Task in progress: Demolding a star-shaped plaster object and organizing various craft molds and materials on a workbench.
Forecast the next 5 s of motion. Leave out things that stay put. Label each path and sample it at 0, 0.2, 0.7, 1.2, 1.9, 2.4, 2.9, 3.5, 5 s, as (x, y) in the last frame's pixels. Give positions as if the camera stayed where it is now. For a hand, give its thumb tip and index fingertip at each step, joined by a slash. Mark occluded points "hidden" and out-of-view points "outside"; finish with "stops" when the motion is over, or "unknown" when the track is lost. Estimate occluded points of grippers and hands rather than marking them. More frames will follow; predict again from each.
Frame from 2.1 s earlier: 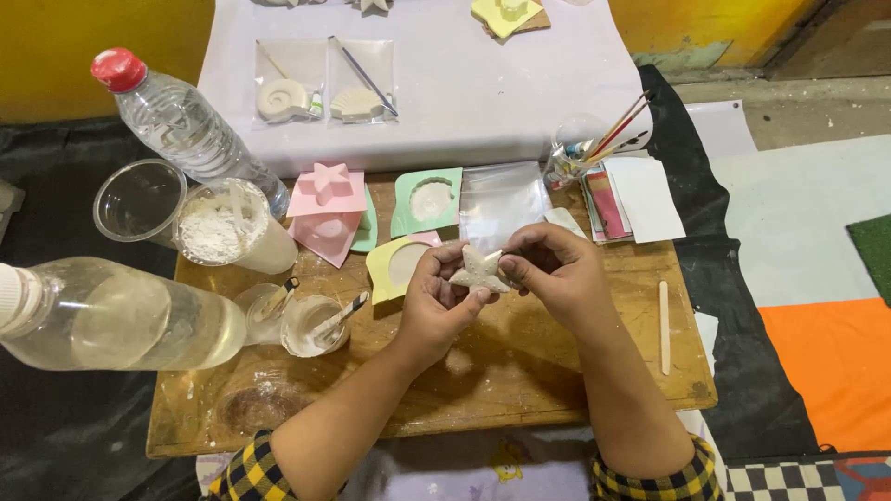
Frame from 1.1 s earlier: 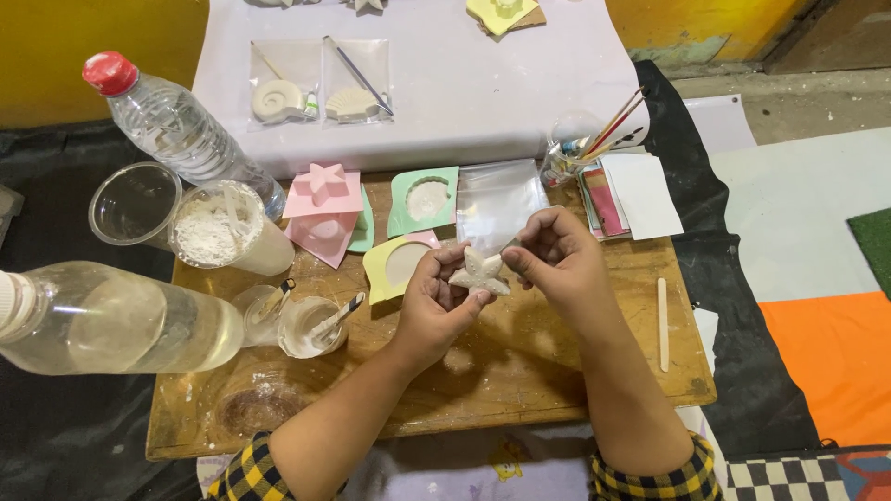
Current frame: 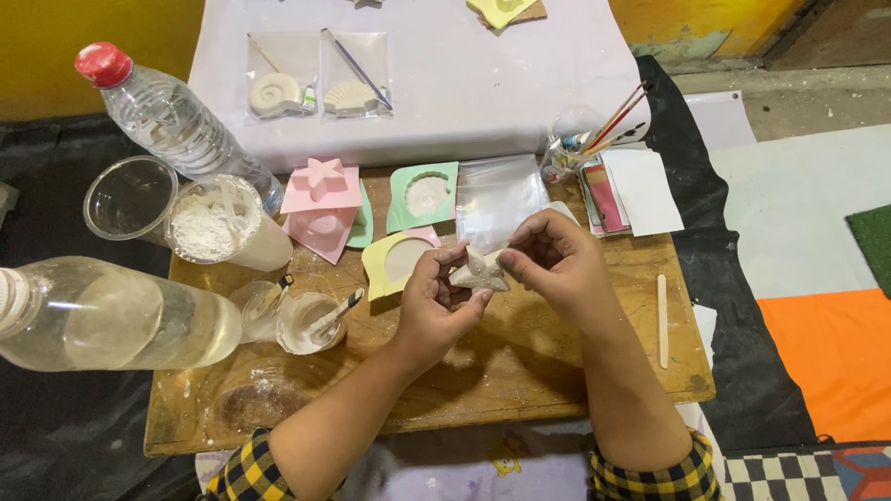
small gray sandpaper piece: (504, 253) (528, 243) (534, 235) (529, 223) (505, 267) (506, 261) (508, 257) (512, 252) (513, 246)
right hand: (501, 255)/(514, 244) (531, 227)/(533, 224) (514, 231)/(520, 235) (518, 231)/(522, 238) (499, 258)/(508, 244) (506, 251)/(514, 240) (508, 252)/(516, 244) (506, 254)/(511, 239) (504, 252)/(513, 237)

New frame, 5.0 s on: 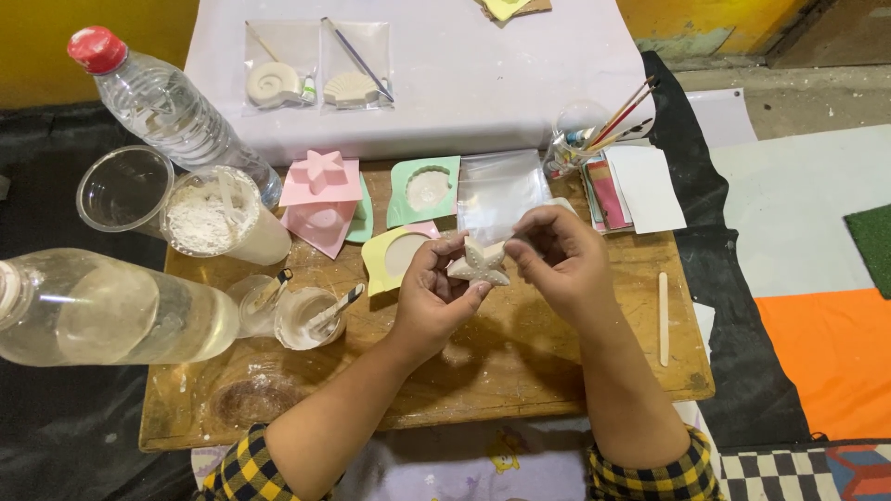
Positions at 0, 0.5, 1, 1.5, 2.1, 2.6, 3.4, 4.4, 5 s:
white plaster star: (479, 263) (478, 263) (475, 249) (472, 248) (496, 239) (474, 251) (468, 253) (474, 261) (477, 264)
small gray sandpaper piece: (517, 242) (509, 252) (514, 233) (508, 262) (529, 224) (541, 217) (500, 255) (496, 268) (497, 268)
left hand: (485, 287)/(464, 235) (486, 289)/(464, 234) (470, 267)/(461, 218) (464, 267)/(451, 217) (472, 275)/(460, 231) (470, 274)/(457, 227) (479, 283)/(450, 218) (478, 286)/(454, 224) (483, 290)/(462, 230)
right hand: (507, 247)/(517, 233) (491, 255)/(499, 242) (509, 231)/(516, 242) (503, 246)/(500, 255) (499, 249)/(514, 233) (547, 216)/(536, 202) (499, 258)/(507, 241) (491, 271)/(509, 259) (496, 268)/(514, 258)

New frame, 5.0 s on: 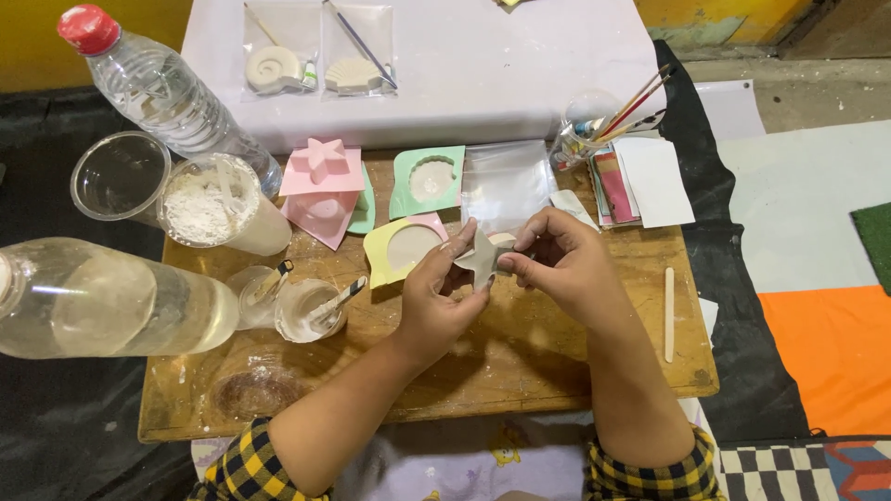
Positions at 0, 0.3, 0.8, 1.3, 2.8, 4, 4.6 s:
small gray sandpaper piece: (503, 262) (502, 264) (503, 269) (504, 259) (503, 262) (537, 234) (527, 266)
left hand: (487, 284)/(467, 222) (486, 288)/(468, 226) (485, 287)/(468, 227) (488, 287)/(469, 227) (488, 287)/(465, 221) (487, 289)/(466, 243) (487, 282)/(481, 233)
right hand: (501, 261)/(519, 252) (501, 264)/(519, 252) (501, 273)/(523, 258) (502, 264)/(524, 252) (500, 261)/(516, 252) (540, 227)/(542, 219) (519, 267)/(527, 254)

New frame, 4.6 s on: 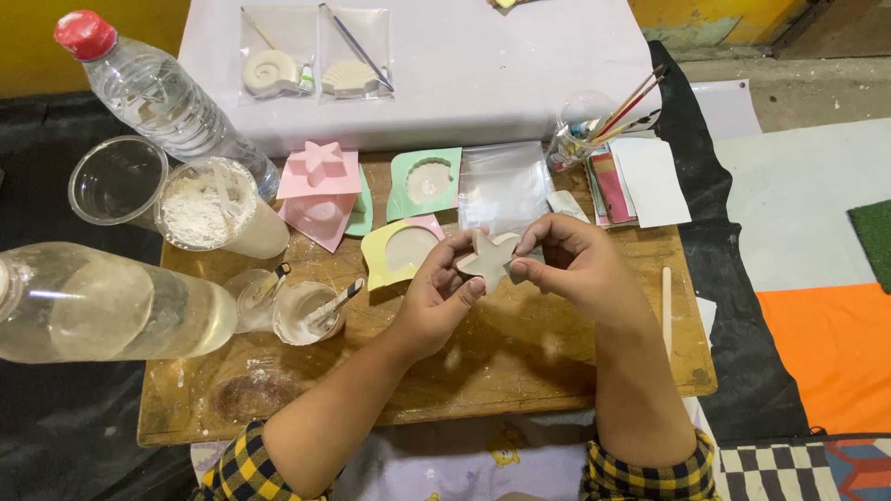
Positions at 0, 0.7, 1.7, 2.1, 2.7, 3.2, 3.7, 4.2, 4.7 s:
white plaster star: (489, 259) (483, 255) (474, 254) (478, 254) (476, 253) (474, 253) (476, 254) (475, 256) (469, 261)
small gray sandpaper piece: (523, 266) (503, 266) (499, 262) (497, 271) (499, 262) (492, 276) (497, 263) (519, 238) (506, 272)
left hand: (484, 282)/(478, 234) (484, 279)/(477, 237) (474, 274)/(464, 236) (477, 277)/(464, 240) (475, 277)/(465, 242) (472, 274)/(460, 240) (478, 276)/(467, 241) (474, 275)/(464, 242) (482, 274)/(467, 233)
right hand: (516, 267)/(524, 254) (501, 261)/(520, 251) (498, 267)/(515, 249) (497, 267)/(518, 257) (495, 266)/(519, 257) (490, 281)/(510, 269) (500, 262)/(520, 254) (519, 239)/(541, 236) (505, 270)/(510, 256)

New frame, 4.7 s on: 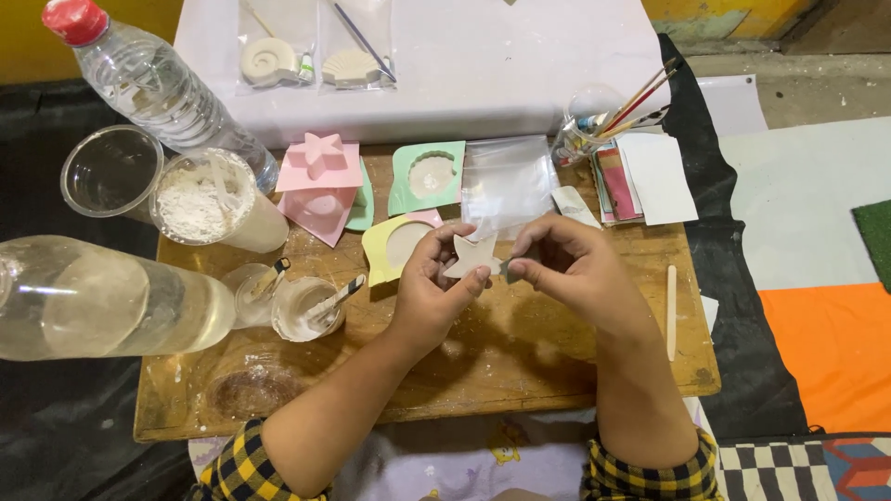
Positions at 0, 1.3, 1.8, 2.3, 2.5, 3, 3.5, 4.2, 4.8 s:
right hand: (510, 267)/(515, 253) (503, 279)/(521, 264) (502, 266)/(525, 255) (505, 282)/(525, 268) (503, 266)/(527, 254) (503, 280)/(522, 267) (509, 254)/(532, 245) (512, 254)/(533, 245) (499, 270)/(521, 251)

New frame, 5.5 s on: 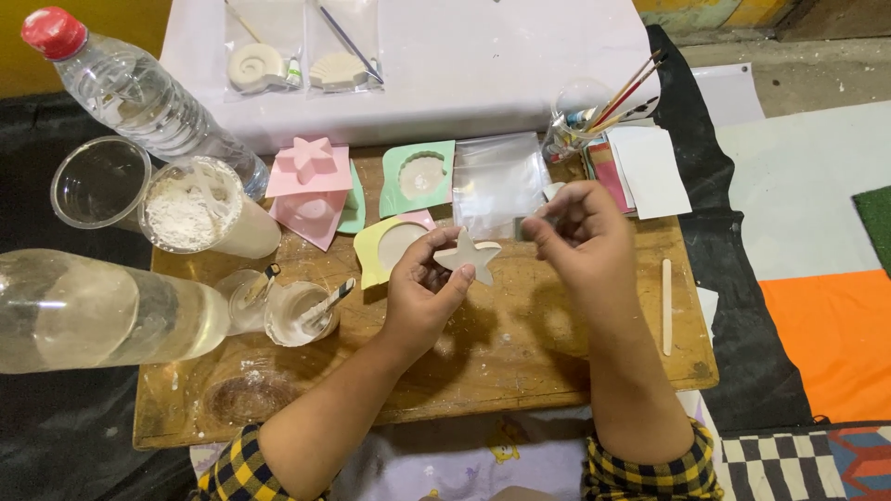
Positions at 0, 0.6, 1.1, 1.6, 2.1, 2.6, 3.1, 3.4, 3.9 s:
white plaster star: (468, 257) (471, 264) (475, 273) stops
small gray sandpaper piece: (525, 228) (514, 259) (513, 271) (505, 269) (512, 272) (500, 275) (499, 273) (498, 276) (511, 279)
left hand: (467, 271)/(454, 234) (475, 274)/(469, 243) (489, 286)/(477, 254) (490, 286)/(479, 256) (483, 283)/(470, 253) (492, 290)/(478, 258) (487, 287)/(474, 258) (490, 291)/(477, 262) (480, 281)/(469, 256)
right hand: (525, 224)/(553, 215) (508, 259)/(509, 239) (504, 272)/(508, 253) (498, 266)/(506, 247) (499, 270)/(510, 254) (498, 269)/(505, 255) (496, 270)/(507, 254) (494, 268)/(505, 254) (505, 276)/(512, 262)

